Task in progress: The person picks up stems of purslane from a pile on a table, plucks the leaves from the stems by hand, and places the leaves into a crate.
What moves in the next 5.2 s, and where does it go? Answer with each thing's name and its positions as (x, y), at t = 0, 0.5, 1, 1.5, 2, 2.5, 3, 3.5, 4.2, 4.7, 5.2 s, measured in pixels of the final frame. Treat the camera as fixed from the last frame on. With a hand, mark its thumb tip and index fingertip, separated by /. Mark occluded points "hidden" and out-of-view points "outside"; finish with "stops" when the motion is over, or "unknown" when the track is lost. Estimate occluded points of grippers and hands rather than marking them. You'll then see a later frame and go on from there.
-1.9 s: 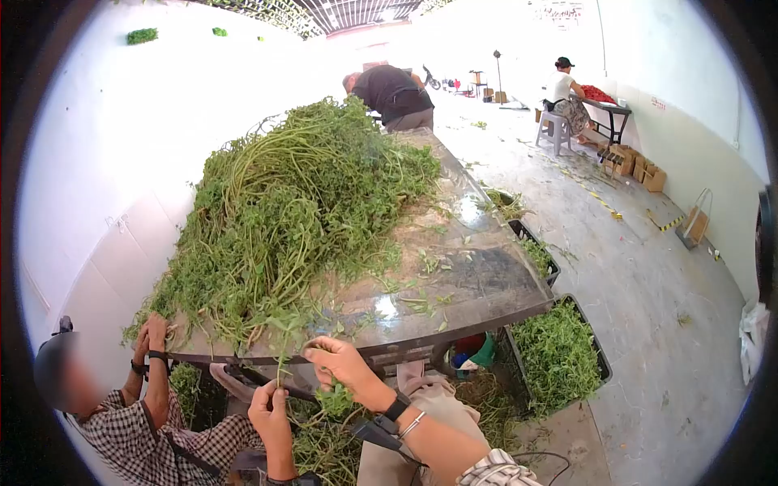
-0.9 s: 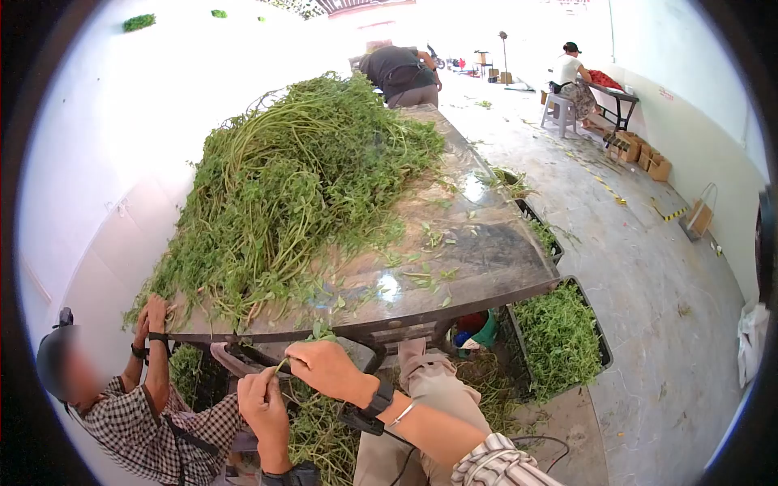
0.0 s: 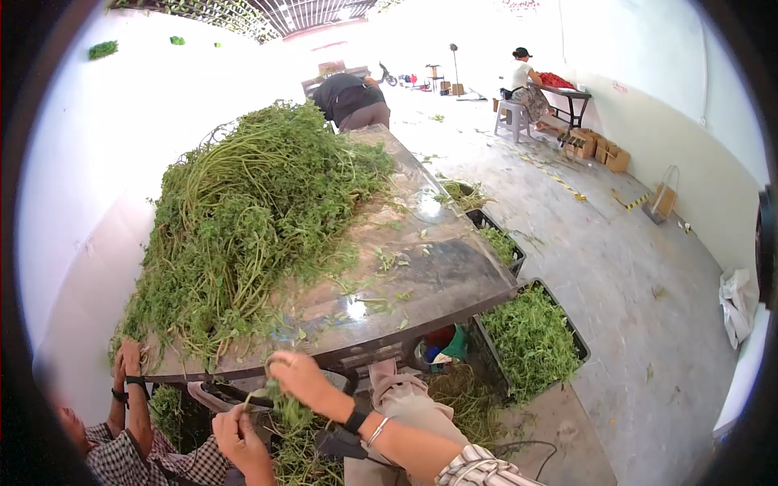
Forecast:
bunch of purslane leaves: (292, 408) (290, 418) (292, 429) (285, 428) (277, 409) (279, 407) (281, 412) (281, 413) (280, 413) (286, 404) (288, 401)
left hand: (239, 415)/(240, 413) (251, 419)/(243, 403) (254, 413)/(262, 421) (245, 413)/(246, 404) (238, 425)/(222, 411) (243, 426)/(227, 411) (246, 427)/(235, 413) (251, 429)/(242, 416) (255, 430)/(248, 417) (246, 421)/(235, 407) (200, 359)/(193, 344)
right hand: (272, 367)/(271, 374) (261, 370)/(258, 379) (251, 381)/(250, 393) (245, 383)/(248, 394) (265, 354)/(267, 372) (272, 347)/(275, 372) (272, 346)/(281, 368) (268, 352)/(279, 371) (267, 355)/(278, 371) (275, 347)/(287, 364) (277, 341)/(291, 361)

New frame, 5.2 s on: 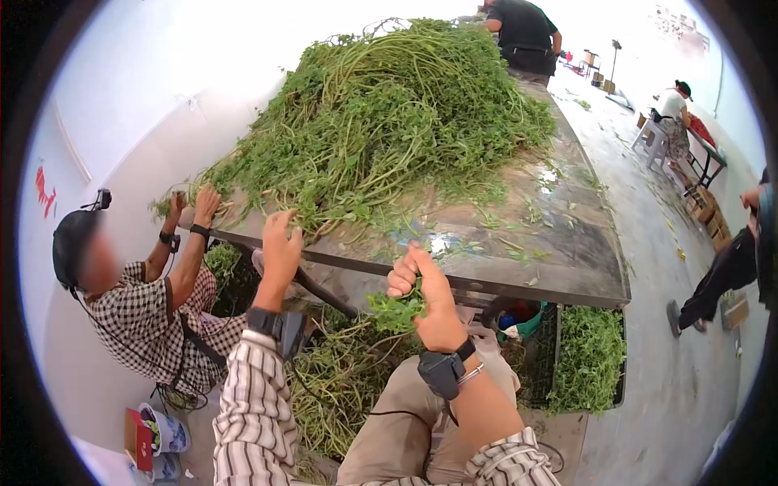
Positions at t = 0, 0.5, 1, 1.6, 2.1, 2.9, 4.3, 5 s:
bunch of purslane leaves: (396, 311) (393, 310) (390, 316) (390, 317) (386, 315) (384, 316) (381, 324) (391, 322)
purslane stem: hidden hidden hidden hidden hidden (292, 213) (338, 215) (406, 236)
left hand: (297, 230)/(295, 213) (284, 216)/(291, 194) (305, 202)/(298, 193) (317, 176)/(310, 165) (342, 198)/(343, 182) (285, 205)/(280, 202) (305, 216)/(316, 211) (347, 309)/(347, 290)
right hand: (418, 243)/(421, 271) (413, 245)/(416, 271) (406, 251)/(410, 273) (407, 248)/(409, 271) (402, 252)/(406, 275) (398, 251)/(404, 274) (392, 249)/(389, 275) (392, 253)/(385, 272)

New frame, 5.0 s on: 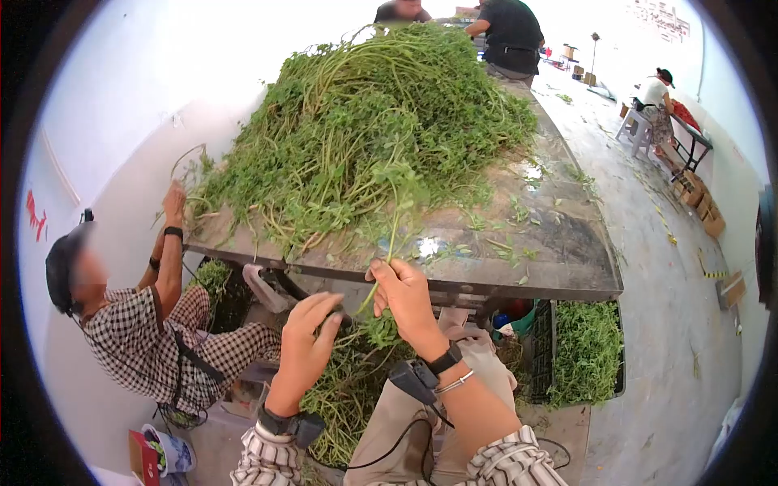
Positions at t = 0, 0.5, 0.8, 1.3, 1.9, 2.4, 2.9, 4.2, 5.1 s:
bunch of purslane leaves: (382, 329) (367, 312) (358, 301) (360, 315) (363, 332) (373, 314) (381, 298) (385, 302) (389, 306)
purslane stem: (391, 243) (351, 249) (325, 248) (337, 301) (335, 314) (315, 357) hidden hidden hidden
purslane stem: hidden hidden hidden hidden hidden hidden hidden (285, 203) (347, 172)
left hand: (337, 319)/(336, 300) (353, 283)/(352, 275) (313, 287)/(315, 282) (319, 313)/(319, 319) (324, 324)/(329, 326) (301, 369)/(300, 368) (278, 308)/(278, 296) (292, 221)/(292, 223) (336, 234)/(331, 225)
right hand: (379, 261)/(373, 280) (347, 295)/(348, 295) (343, 297)/(343, 269) (334, 311)/(330, 296) (364, 281)/(355, 283) (392, 261)/(380, 265) (405, 258)/(393, 262) (404, 262)/(392, 266) (403, 260)/(397, 269)

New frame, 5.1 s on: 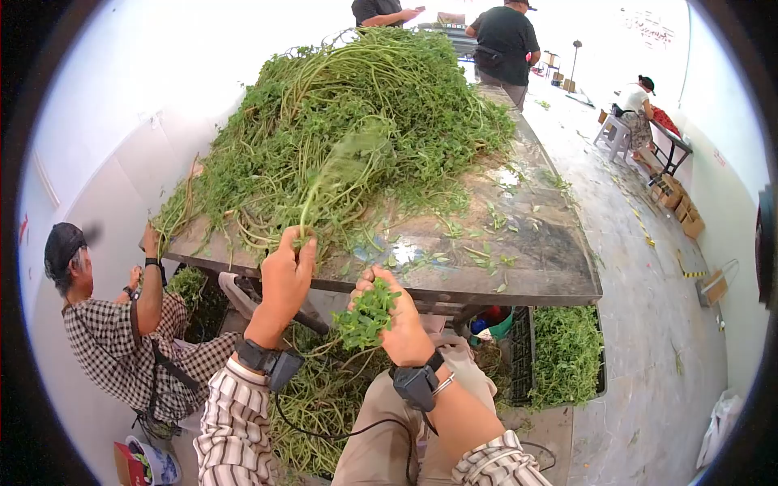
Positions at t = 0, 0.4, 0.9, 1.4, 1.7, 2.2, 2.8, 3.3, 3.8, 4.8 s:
bunch of purslane leaves: (367, 316) (369, 316) (368, 321) (358, 318) (356, 318) (366, 314) (357, 304) (338, 319) (335, 323) (377, 299)
purslane stem: (323, 180) (356, 206) (365, 227) (362, 248) (359, 251) (347, 240) (344, 252) (341, 266) (331, 271) hidden
left hand: (312, 243)/(308, 233) (318, 246)/(315, 238) (318, 253)/(316, 243) (322, 264)/(321, 255) (322, 266)/(320, 256) (306, 262)/(305, 251) (306, 266)/(307, 255) (320, 280)/(327, 261) (320, 279)/(322, 268) (285, 300)/(269, 257)
right hand: (381, 269)/(374, 278) (383, 267)/(376, 276) (376, 261)/(369, 263) (361, 266)/(368, 256) (358, 276)/(363, 274) (366, 261)/(358, 258) (351, 267)/(361, 233) (341, 274)/(343, 257) (335, 279)/(332, 267) (401, 248)/(389, 244)

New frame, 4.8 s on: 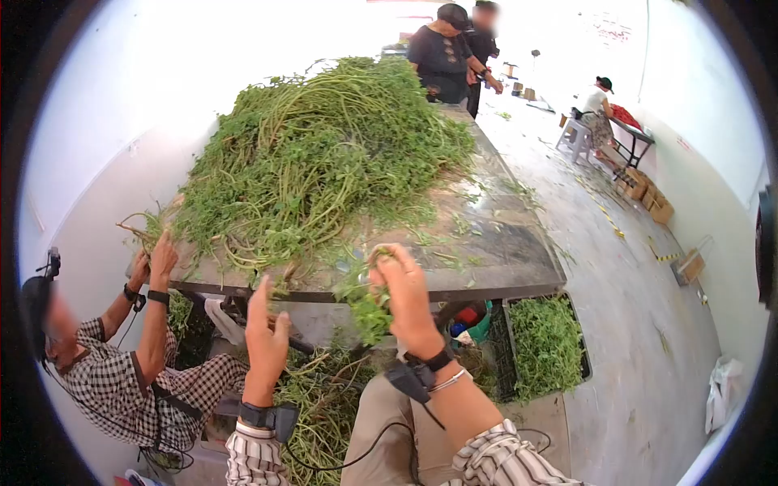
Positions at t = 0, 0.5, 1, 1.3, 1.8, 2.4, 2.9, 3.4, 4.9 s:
bunch of purslane leaves: (366, 305) (598, 359) (590, 385) hidden hidden hidden hidden hidden hidden
left hand: (280, 316)/(264, 278) (258, 366)/(223, 339) (277, 378)/(251, 355) (275, 386)/(250, 364) (293, 384)/(271, 363) (293, 394)/(272, 373) (293, 395)/(273, 373) (253, 358)/(240, 336) (259, 278)/(266, 287)
right hand: (382, 259)/(372, 257) (632, 323)/(625, 319) (608, 364)/(605, 359) (596, 322)/(602, 314) (550, 420)/(545, 421) (534, 439)/(530, 445) (523, 368)/(508, 363) (290, 324)/(278, 330) (349, 282)/(332, 287)

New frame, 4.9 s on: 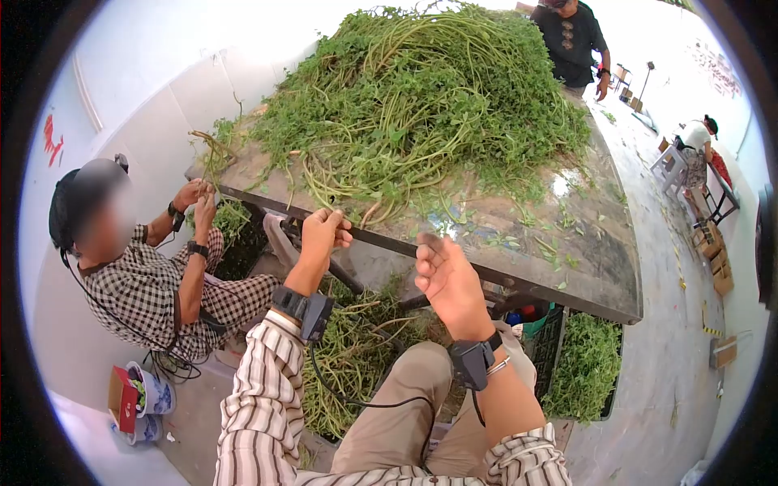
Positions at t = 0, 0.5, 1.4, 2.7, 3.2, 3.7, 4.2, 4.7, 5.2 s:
long purslane stem: (368, 214) (368, 214) (368, 214) (376, 212) (366, 209) (399, 222) (407, 232) (415, 233) (429, 235)
left hand: (337, 205)/(342, 218) (349, 263)/(353, 273) (360, 242)/(365, 211) (375, 227)/(370, 217) (358, 219)/(356, 207) (394, 240)/(391, 225) (395, 234)/(402, 217) (399, 219)/(412, 209) (387, 225)/(393, 214)
right hand: (445, 240)/(424, 239) (462, 234)/(435, 230) (442, 240)/(421, 240) (438, 243)/(424, 243) (441, 243)/(427, 243) (426, 242)/(414, 240) (418, 244)/(405, 248) (425, 246)/(415, 254) (438, 245)/(429, 253)

